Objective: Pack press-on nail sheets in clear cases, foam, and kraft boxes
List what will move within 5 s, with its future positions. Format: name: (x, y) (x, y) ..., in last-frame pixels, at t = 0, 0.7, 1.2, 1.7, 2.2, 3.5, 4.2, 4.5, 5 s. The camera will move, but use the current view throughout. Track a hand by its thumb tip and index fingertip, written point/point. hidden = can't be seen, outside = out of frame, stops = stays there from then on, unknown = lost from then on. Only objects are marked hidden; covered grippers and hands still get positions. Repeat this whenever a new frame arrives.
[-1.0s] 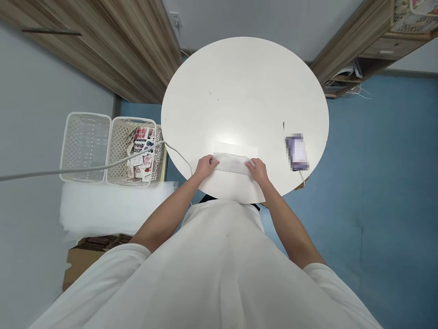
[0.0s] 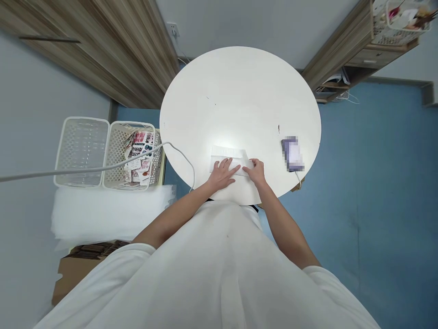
white foam-wrapped nail case: (231, 163) (228, 161) (227, 161) (219, 167) (224, 166) (225, 165) (227, 176) (228, 171) (228, 168)
left hand: (234, 180)/(239, 166) (233, 178)/(236, 161) (229, 180)/(234, 168) (212, 175)/(200, 169) (220, 176)/(219, 176) (226, 178)/(228, 168) (225, 185)/(226, 177) (224, 174)/(221, 168) (223, 170)/(214, 166)
right hand: (244, 168)/(249, 161) (237, 165)/(236, 163) (235, 173)/(235, 158) (226, 179)/(226, 164) (225, 179)/(226, 163) (229, 183)/(224, 165) (230, 183)/(231, 182) (232, 168)/(232, 167) (229, 185)/(230, 174)

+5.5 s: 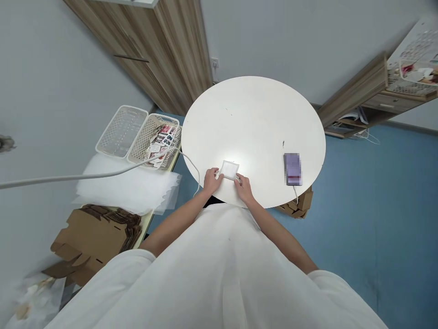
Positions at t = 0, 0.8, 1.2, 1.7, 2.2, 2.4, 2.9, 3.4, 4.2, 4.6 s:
white foam-wrapped nail case: (229, 170) (204, 147) (195, 136) stops
left hand: (222, 175)/(219, 170) (199, 156)/(198, 150) (190, 147)/(188, 138) (190, 147)/(188, 137) (190, 150)/(186, 139) (189, 153)/(183, 141) (184, 179)/(180, 171) (147, 212)/(144, 206) (124, 256)/(120, 251) (119, 257)/(119, 253)
right hand: (235, 180)/(236, 173) (206, 154)/(209, 151) (194, 142)/(199, 140) (194, 143)/(199, 139) (192, 146)/(200, 139) (199, 152)/(208, 144) (209, 167)/(209, 163) (168, 190)/(171, 187) (126, 221)/(122, 216) (117, 228)/(114, 226)

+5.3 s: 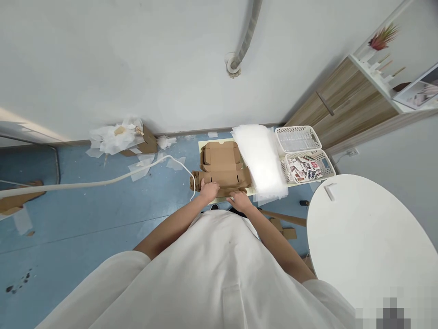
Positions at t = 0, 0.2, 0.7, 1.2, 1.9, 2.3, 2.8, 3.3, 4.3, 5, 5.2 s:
brown kraft mailer box: (223, 171) (223, 168) (229, 171) (238, 178) (324, 204) (344, 246) (349, 248) (356, 250) (346, 248) (338, 241) (337, 241)
left hand: (218, 188)/(218, 193) (215, 183)/(216, 186) (227, 200)/(229, 202) (218, 192)/(210, 183) (297, 201)/(296, 193) (327, 228)/(328, 224) (333, 229)/(332, 223) (325, 245)/(332, 240) (325, 246)/(348, 239) (315, 239)/(340, 235) (311, 228)/(326, 210)
right hand: (228, 198)/(229, 197) (228, 199)/(228, 195) (249, 181)/(252, 175) (262, 190)/(263, 183) (341, 241)/(347, 232) (357, 282)/(354, 274) (353, 283)/(354, 276) (365, 281)/(374, 291) (367, 270)/(366, 272) (323, 259)/(345, 253) (323, 258)/(345, 252)

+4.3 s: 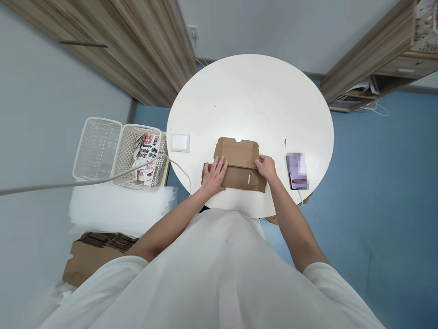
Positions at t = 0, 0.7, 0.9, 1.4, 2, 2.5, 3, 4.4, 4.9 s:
brown kraft mailer box: (236, 165) (227, 172) (226, 173) (222, 175) (222, 177) (220, 179) (218, 180) (221, 179) (223, 180)
left hand: (225, 188)/(227, 162) (215, 195)/(219, 170) (206, 191)/(193, 169) (198, 182)/(200, 177) (204, 185)/(203, 176) (205, 187)/(203, 174) (208, 203)/(208, 174) (211, 206)/(210, 174) (212, 201)/(209, 180)
right hand: (257, 162)/(258, 165) (233, 197)/(236, 173) (233, 196)/(236, 173) (229, 198)/(232, 176) (224, 205)/(229, 178) (224, 207)/(228, 180) (227, 202)/(236, 179) (237, 194)/(239, 191) (237, 197)/(245, 192)

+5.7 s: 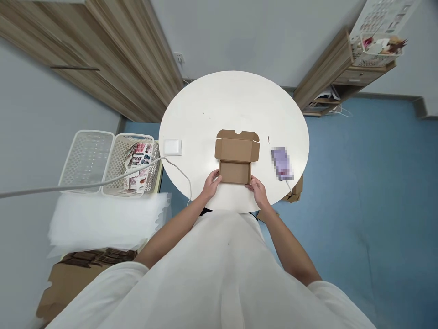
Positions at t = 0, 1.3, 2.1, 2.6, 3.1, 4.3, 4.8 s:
white foam-wrapped nail case: (172, 147) (172, 147) (179, 151) (197, 159) (236, 161) (224, 170) (224, 170)
brown kraft mailer box: (235, 160) (243, 152) (243, 152) (243, 152) (243, 152) (243, 153) (228, 158)
left hand: (221, 176)/(221, 168) (180, 166)/(175, 162) (169, 152)/(171, 149) (184, 164)/(187, 159) (233, 169)/(232, 162) (231, 168)/(223, 158) (223, 175)/(211, 168)
right hand: (253, 178)/(249, 174) (206, 168)/(207, 160) (180, 149)/(184, 147) (199, 162)/(201, 156) (243, 169)/(244, 161) (252, 172)/(261, 161) (239, 179)/(241, 168)

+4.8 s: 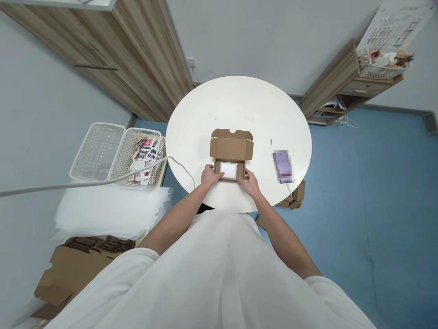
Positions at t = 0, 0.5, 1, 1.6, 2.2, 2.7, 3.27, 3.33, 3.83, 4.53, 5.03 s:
brown kraft mailer box: (231, 158) (223, 159) (223, 160) (223, 158) (223, 166) (222, 170) (222, 169) (222, 169) (226, 169) (231, 170) (231, 171)
left hand: (224, 173)/(213, 167) (217, 174)/(207, 169) (195, 152)/(200, 159) (210, 160)/(210, 148) (202, 166)/(209, 162) (211, 175)/(212, 168) (212, 179)/(207, 167) (211, 180)/(205, 167) (216, 181)/(211, 165) (217, 170)/(217, 161) (216, 173)/(217, 163)
right hand: (240, 178)/(243, 168) (232, 181)/(235, 170) (249, 160)/(248, 159) (238, 149)/(235, 151) (244, 174)/(238, 160) (234, 175)/(234, 172) (235, 180)/(236, 172) (235, 181)/(238, 172) (240, 179)/(243, 167) (250, 165)/(249, 175) (249, 170)/(248, 164)

